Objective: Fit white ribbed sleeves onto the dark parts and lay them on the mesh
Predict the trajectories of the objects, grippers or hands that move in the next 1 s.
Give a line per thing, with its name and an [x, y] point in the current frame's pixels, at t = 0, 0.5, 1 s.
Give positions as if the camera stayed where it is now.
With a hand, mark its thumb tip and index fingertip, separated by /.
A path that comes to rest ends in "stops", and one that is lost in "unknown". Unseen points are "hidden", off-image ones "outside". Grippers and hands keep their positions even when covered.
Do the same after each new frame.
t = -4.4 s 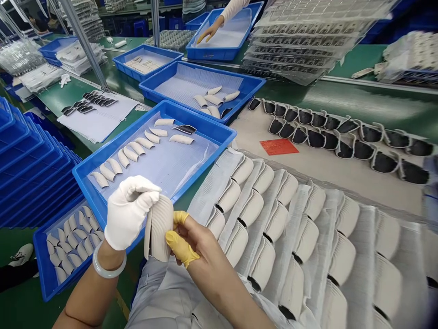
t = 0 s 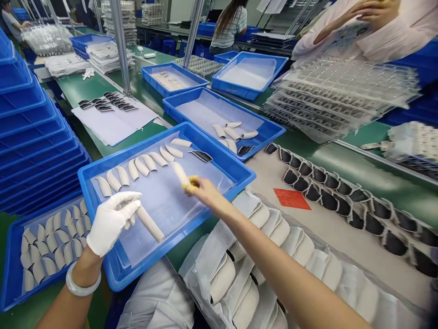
long white ribbed shell: [149, 223] [158, 243] [157, 268]
small white ribbed piece with dark underside: [181, 175] [151, 251] [145, 271]
left hand: [141, 200]/[140, 196] [152, 223]/[152, 213] [148, 230]/[151, 230]
right hand: [182, 186]/[182, 185] [153, 264]/[153, 248] [145, 291]/[145, 270]

